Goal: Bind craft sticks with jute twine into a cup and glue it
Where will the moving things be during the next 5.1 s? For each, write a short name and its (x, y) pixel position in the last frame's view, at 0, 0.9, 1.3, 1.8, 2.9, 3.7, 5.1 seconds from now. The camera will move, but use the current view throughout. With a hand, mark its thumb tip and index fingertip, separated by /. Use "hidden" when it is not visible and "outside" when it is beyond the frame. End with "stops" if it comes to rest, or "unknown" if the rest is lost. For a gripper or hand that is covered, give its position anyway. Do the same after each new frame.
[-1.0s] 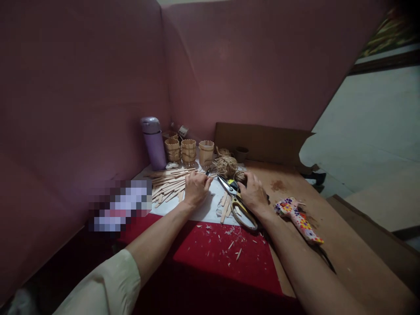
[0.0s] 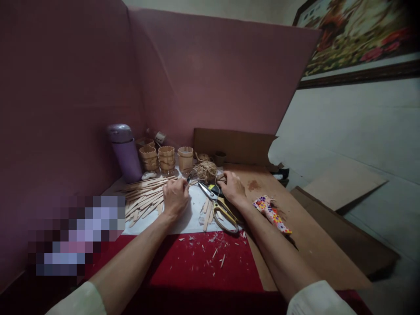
craft stick cup with a single twine band: (186, 158) (186, 158) (186, 158) (186, 158) (192, 177) (181, 171) (188, 172)
floral hot glue gun: (270, 213) (270, 213) (270, 213) (270, 213) (270, 213) (270, 213) (265, 191)
length of jute twine: hidden (192, 169) (205, 172) (203, 181) (207, 183) hidden hidden
left hand: (187, 185)/(188, 186) (186, 171)/(188, 169) (202, 177)/(204, 181) (188, 164)/(180, 157) (188, 176)/(195, 174) (178, 169)/(184, 165) (181, 170)/(192, 170)
right hand: (220, 181)/(222, 175) (225, 178)/(224, 173) (210, 184)/(207, 173) (210, 183)/(208, 188) (211, 177)/(211, 186) (271, 186)/(269, 187) (259, 199)/(254, 219)

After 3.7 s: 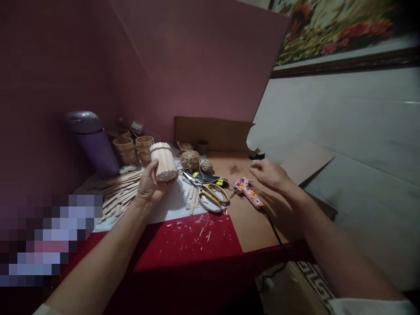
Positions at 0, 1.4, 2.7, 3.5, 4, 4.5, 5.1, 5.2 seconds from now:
floral hot glue gun: (247, 191) (239, 171) (200, 176) stops
left hand: (159, 160)/(165, 156) (162, 160)/(175, 160) (167, 165)/(172, 160) (167, 165)/(169, 163) (166, 164)/(173, 160) stops
right hand: (248, 169)/(247, 170) (236, 179)/(233, 196) (195, 184)/(209, 205) stops

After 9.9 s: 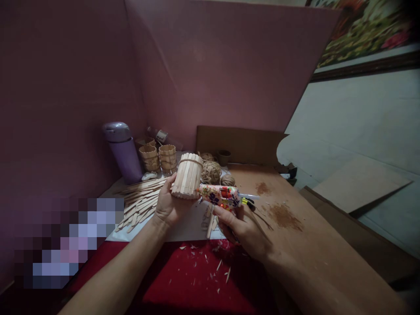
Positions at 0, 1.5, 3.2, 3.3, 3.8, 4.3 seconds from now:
craft stick cup with a single twine band: (188, 176) (186, 176) (177, 168) (175, 168) (179, 170) (192, 175)
floral hot glue gun: (222, 197) (221, 197) hidden hidden (264, 205) (264, 205)
left hand: (179, 174)/(192, 171) (178, 174)/(191, 173) (167, 168)/(179, 162) (165, 167)/(177, 161) (170, 168)/(182, 164) (186, 175)/(195, 173)

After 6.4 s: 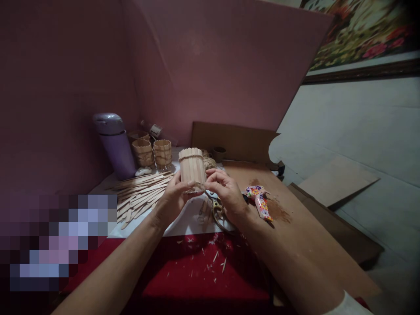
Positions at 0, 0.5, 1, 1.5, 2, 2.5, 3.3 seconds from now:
left hand: (197, 181)/(197, 167) (195, 181)/(196, 165) (193, 181)/(196, 166) (191, 181)/(194, 164) (187, 182)/(197, 170) (185, 181)/(195, 166) (191, 178)/(199, 169)

